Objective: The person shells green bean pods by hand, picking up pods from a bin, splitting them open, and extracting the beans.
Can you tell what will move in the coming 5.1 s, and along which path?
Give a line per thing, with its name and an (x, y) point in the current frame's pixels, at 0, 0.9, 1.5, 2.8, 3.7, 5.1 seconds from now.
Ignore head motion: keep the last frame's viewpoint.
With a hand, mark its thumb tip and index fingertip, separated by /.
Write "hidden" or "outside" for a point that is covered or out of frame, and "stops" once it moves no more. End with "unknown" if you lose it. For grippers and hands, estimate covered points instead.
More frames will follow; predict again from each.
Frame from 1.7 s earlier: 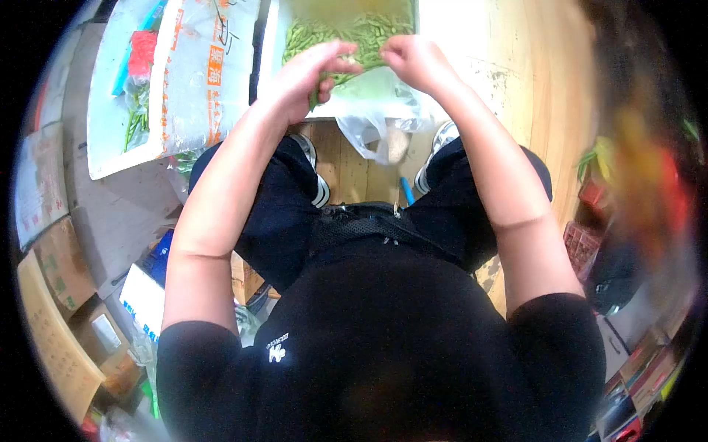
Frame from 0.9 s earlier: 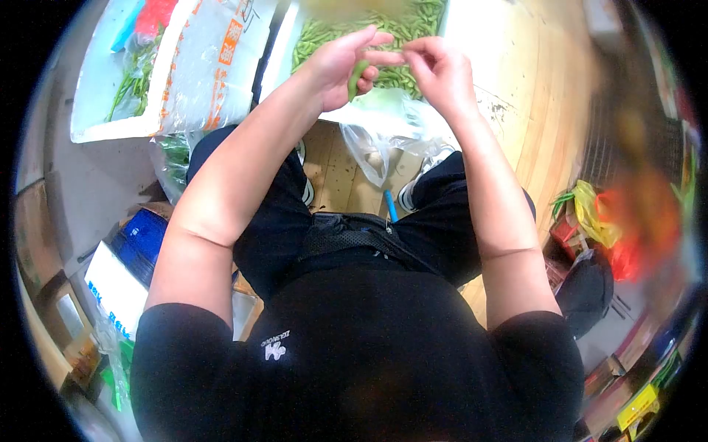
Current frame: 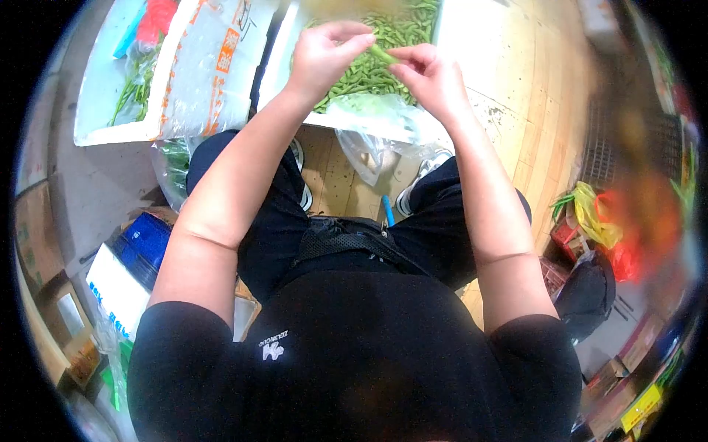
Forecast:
green bean pod: (382, 53) (383, 82) hidden (394, 66) (398, 72) (394, 62)
left hand: (365, 41)/(366, 32) (381, 79)/(376, 88) (388, 67)/(391, 75) (398, 79)/(390, 73) (397, 82)/(395, 78) (389, 65)/(393, 65)
right hand: (394, 69)/(392, 54) (389, 90)/(395, 84) (416, 49)/(410, 46) (402, 64)/(395, 61) (401, 71)/(402, 70) (402, 71)/(397, 54)

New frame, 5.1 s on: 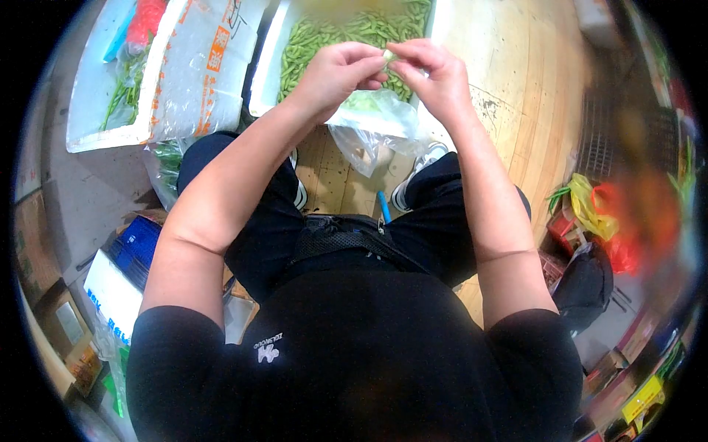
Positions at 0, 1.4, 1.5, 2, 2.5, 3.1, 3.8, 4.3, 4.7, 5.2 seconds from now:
green bean pod: (388, 56) (208, 5) (230, 7) (340, 36) (377, 62) (368, 30) (389, 45) (389, 51) (391, 55) (395, 58)
left hand: (383, 59)/(388, 59) outside (123, 21)/(140, 17) (317, 12)/(349, 10) (379, 62)/(383, 31) (362, 34)/(364, 22) (380, 46)/(384, 34) (385, 61)/(385, 49) (388, 64)/(389, 57) (392, 65)/(394, 62)
right hand: (397, 65)/(392, 48) (418, 43)/(415, 38) (413, 45)/(409, 40) (408, 50)/(395, 44) (390, 65)/(391, 57) (379, 75)/(384, 71) (392, 51)/(391, 44) (395, 53)/(389, 48) (401, 58)/(394, 55) (402, 58)/(395, 53)

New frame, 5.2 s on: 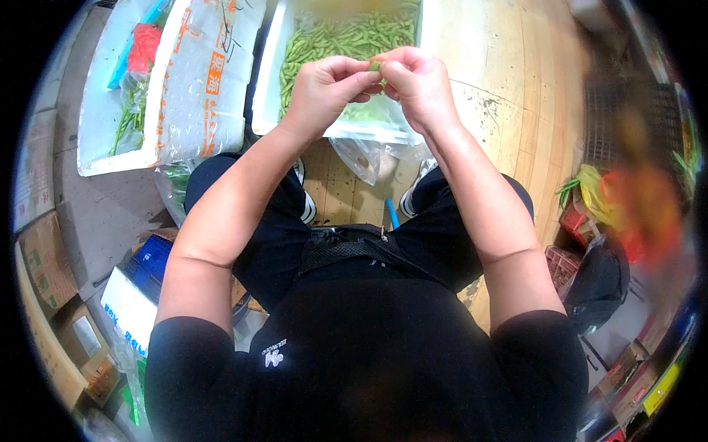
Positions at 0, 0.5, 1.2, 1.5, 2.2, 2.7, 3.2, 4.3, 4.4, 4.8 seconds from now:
green bean pod: (375, 67) (378, 69) (377, 62) (376, 59) (377, 61) (376, 61) (378, 59) (372, 50) (372, 51) (376, 63)
left hand: (373, 75)/(376, 71) (374, 76)/(379, 72) (367, 64)/(377, 61) (362, 60)/(371, 59) (362, 60)/(371, 63) (359, 53)/(368, 54) (372, 70)/(373, 57) (346, 44)/(362, 39) (346, 43)/(361, 38) (363, 55)/(370, 56)
right hand: (382, 66)/(375, 62) (382, 69)/(378, 65) (384, 61)/(381, 60) (384, 59)/(380, 58) (384, 54)/(380, 57) (386, 52)/(386, 60) (387, 54)/(384, 56) (398, 50)/(391, 53) (394, 53)/(389, 54) (381, 68)/(377, 51)

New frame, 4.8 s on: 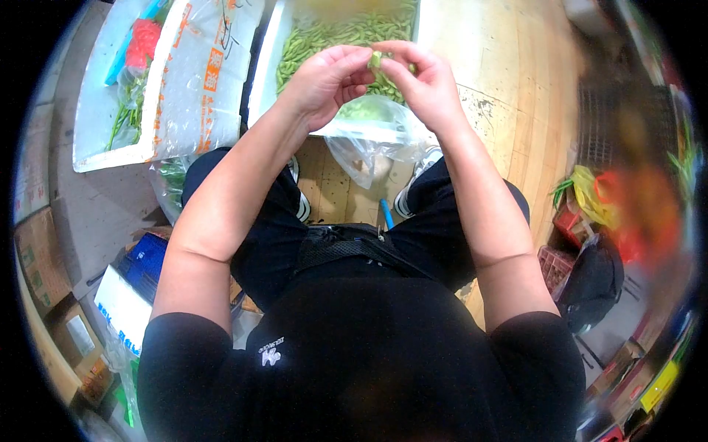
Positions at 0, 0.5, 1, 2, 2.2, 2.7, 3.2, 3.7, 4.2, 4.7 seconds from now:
green bean pod: (375, 61) (378, 70) (370, 71) (366, 61) (356, 60) hidden hidden hidden hidden hidden
left hand: (362, 53)/(369, 54) (368, 61)/(374, 63) (365, 61)/(371, 65) (356, 55)/(361, 59) (351, 48)/(354, 51) (117, 69)/(108, 60) (377, 157)/(365, 163) (347, 117)/(355, 120) (332, 69)/(354, 82) (364, 96)/(363, 115)
right hand: (380, 65)/(376, 49) (388, 69)/(391, 59) (381, 67)/(379, 61) (387, 57)/(379, 52) (412, 57)/(403, 52) (484, 49)/(475, 34) (500, 46)/(494, 34) (492, 41)/(486, 30) (360, 103)/(354, 105) (361, 134)/(359, 135)

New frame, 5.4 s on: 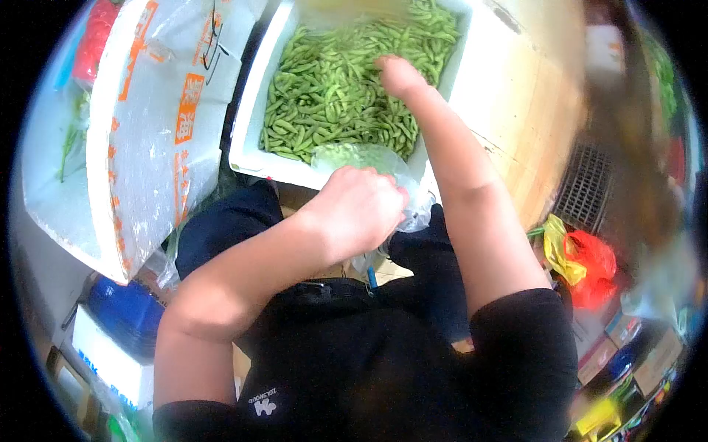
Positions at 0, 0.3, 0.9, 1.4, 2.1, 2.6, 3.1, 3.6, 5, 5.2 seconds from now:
clear plastic bag: (374, 168) (362, 164) (379, 212) stops
green bean pod: hidden hidden (397, 110) (435, 189) (448, 191) (439, 197) (437, 219) (432, 205) (448, 208) (434, 187)
green bean pod: hidden hidden hidden (395, 192) (416, 188) (403, 183) (409, 206) (406, 193) hidden hidden
left hand: (397, 218)/(388, 204) (388, 206)/(384, 186) (384, 172)/(387, 153) (413, 155)/(430, 164) (447, 206)/(447, 181) (430, 202)/(425, 187) (429, 225)/(424, 213) (435, 212)/(426, 199) (439, 207)/(435, 201) (430, 191)/(419, 184)
right hand: (388, 73)/(378, 63) (379, 69)/(373, 62) (402, 113)/(396, 94) (448, 214)/(447, 170) (465, 203)/(467, 192) (451, 214)/(451, 205) (448, 236)/(441, 219) (447, 217)/(439, 204) (463, 202)/(432, 218) (437, 198)/(433, 173)

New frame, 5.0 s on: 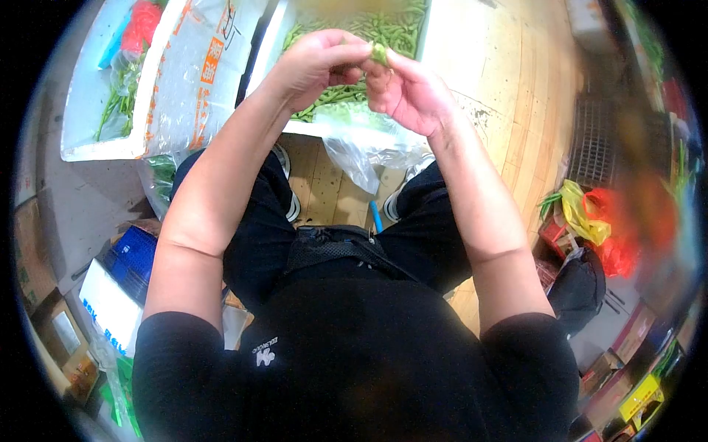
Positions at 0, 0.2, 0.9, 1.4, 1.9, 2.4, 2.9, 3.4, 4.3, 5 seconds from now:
green bean pod: (378, 54) (372, 53) (382, 52) (411, 41) (377, 54) (374, 59) (374, 58) (374, 64) (373, 55) (379, 57)
green bean pod: hidden hidden (350, 50) (352, 65) (346, 62) (347, 67) (345, 66) (346, 66) (342, 59) (353, 54)
left hand: (366, 48)/(367, 52) (366, 51)/(362, 55) (374, 53)/(373, 54) (362, 50)/(368, 50) (369, 53)/(375, 57) (364, 57)/(370, 57) (369, 57)/(372, 58) (366, 61)/(369, 59) (365, 55)/(370, 48) (375, 64)/(378, 48)
right hand: (392, 51)/(370, 65) (376, 59)/(372, 48) (393, 50)/(380, 41) (426, 38)/(416, 30) (380, 61)/(385, 57) (380, 65)/(383, 60) (383, 62)/(383, 57) (385, 58)/(384, 55) (383, 58)/(380, 49) (391, 53)/(385, 51)

